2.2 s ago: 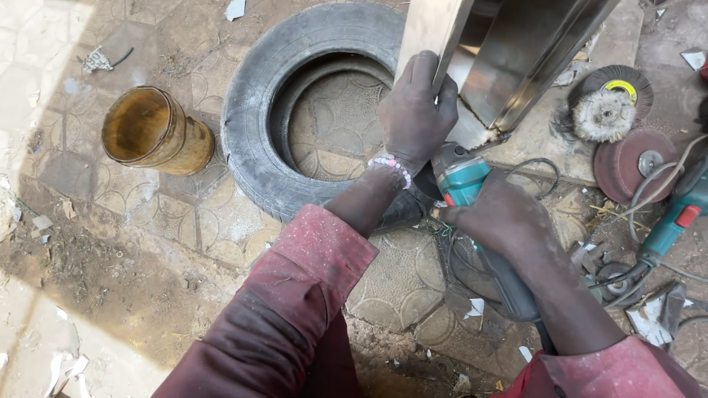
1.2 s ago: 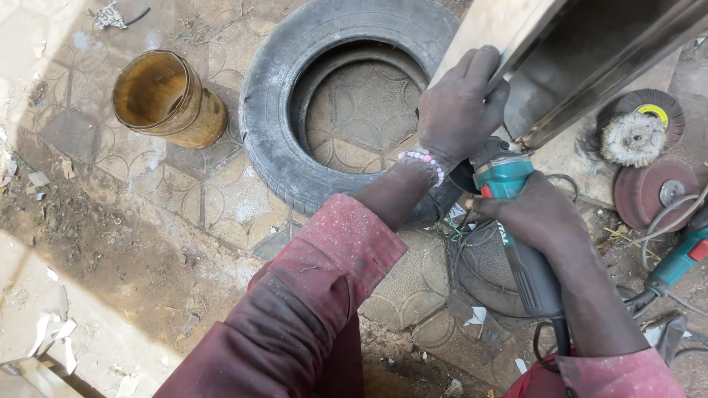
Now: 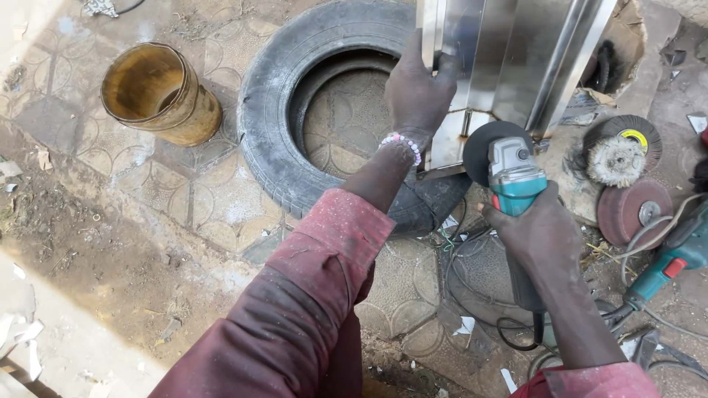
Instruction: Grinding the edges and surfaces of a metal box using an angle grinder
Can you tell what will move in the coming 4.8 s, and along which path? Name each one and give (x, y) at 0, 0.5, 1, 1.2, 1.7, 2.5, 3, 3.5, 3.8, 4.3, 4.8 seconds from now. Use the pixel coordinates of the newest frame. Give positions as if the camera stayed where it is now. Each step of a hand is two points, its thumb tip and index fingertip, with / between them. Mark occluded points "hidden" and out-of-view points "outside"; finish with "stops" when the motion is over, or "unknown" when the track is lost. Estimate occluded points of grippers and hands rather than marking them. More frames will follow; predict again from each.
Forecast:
stainless steel box: (503, 66) (508, 62) (499, 63) (494, 66) (503, 67) (533, 73) (505, 64) (486, 68) (510, 64) (481, 61) (464, 62)
teal angle grinder with black disc: (522, 212) (505, 215) (491, 221) (518, 210) (511, 248) (521, 236) (524, 239) (510, 236) (519, 241) (629, 226) (475, 243)
left hand: (445, 55)/(443, 49) (448, 52)/(436, 45) (446, 49)/(437, 43) (433, 55)/(429, 53) (447, 69)/(441, 60) (457, 111)/(455, 128) (438, 113)/(437, 122) (427, 116)/(423, 126) (443, 108)/(435, 127) (427, 113)/(416, 133) (419, 118)/(414, 135)
right hand: (483, 209)/(534, 198) (467, 214)/(518, 205) (459, 220)/(512, 204) (484, 207)/(534, 200) (469, 233)/(498, 220) (492, 216)/(516, 215) (510, 220)/(527, 216) (488, 217)/(513, 221) (496, 218)/(520, 214) (579, 229)/(637, 210) (447, 248)/(485, 245)

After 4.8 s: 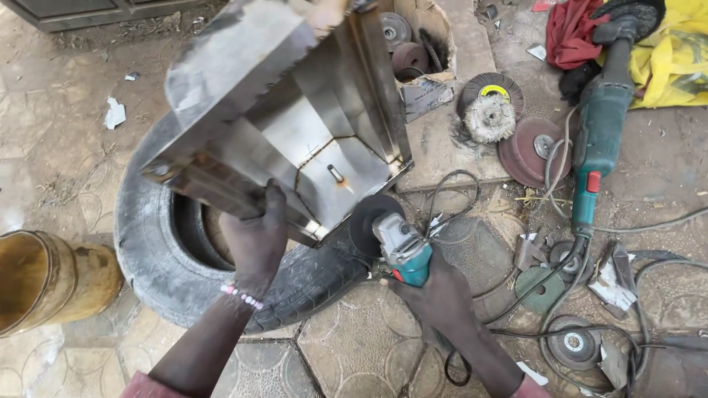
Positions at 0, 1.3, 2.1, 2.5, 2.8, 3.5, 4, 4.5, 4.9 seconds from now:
stainless steel box: (282, 116) (271, 115) (277, 112) (298, 107) (322, 96) (376, 83) (369, 83) (381, 77) (377, 74)
teal angle grinder with black disc: (412, 263) (428, 247) (402, 256) (424, 245) (428, 239) (440, 256) (472, 237) (456, 223) (464, 241)
left hand: (273, 185)/(279, 203) (268, 184)/(273, 209) (273, 181)/(280, 210) (286, 179)/(291, 207) (300, 178)/(304, 198) (333, 170)/(334, 160) (327, 171)/(324, 166) (342, 171)/(336, 173) (343, 173)/(334, 172)
right hand: (387, 284)/(424, 258) (404, 254)/(431, 235) (376, 276)/(404, 259) (396, 261)/(421, 242) (402, 254)/(423, 230) (409, 273)/(420, 239) (438, 243)/(456, 218) (422, 233)/(442, 208) (434, 263)/(446, 232)

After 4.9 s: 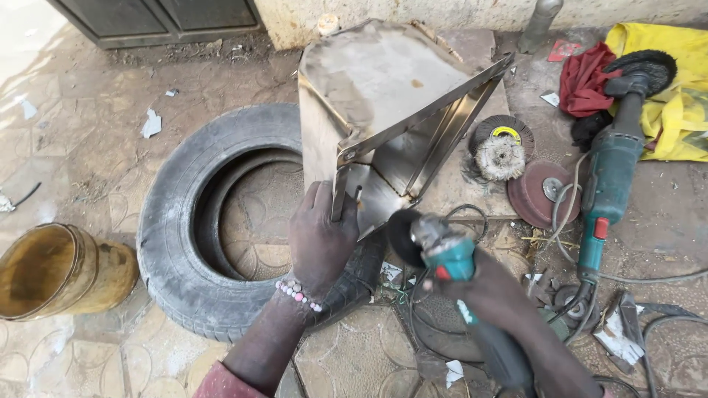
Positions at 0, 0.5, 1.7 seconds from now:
stainless steel box: (387, 119) (392, 121) (313, 163)
teal angle grinder with black disc: (459, 279) (438, 260) (536, 345)
left hand: (349, 203)/(341, 203) (349, 204)/(343, 198) (290, 222)/(297, 249)
right hand: (429, 297)/(444, 268) (416, 269)/(434, 243) (506, 364)/(521, 352)

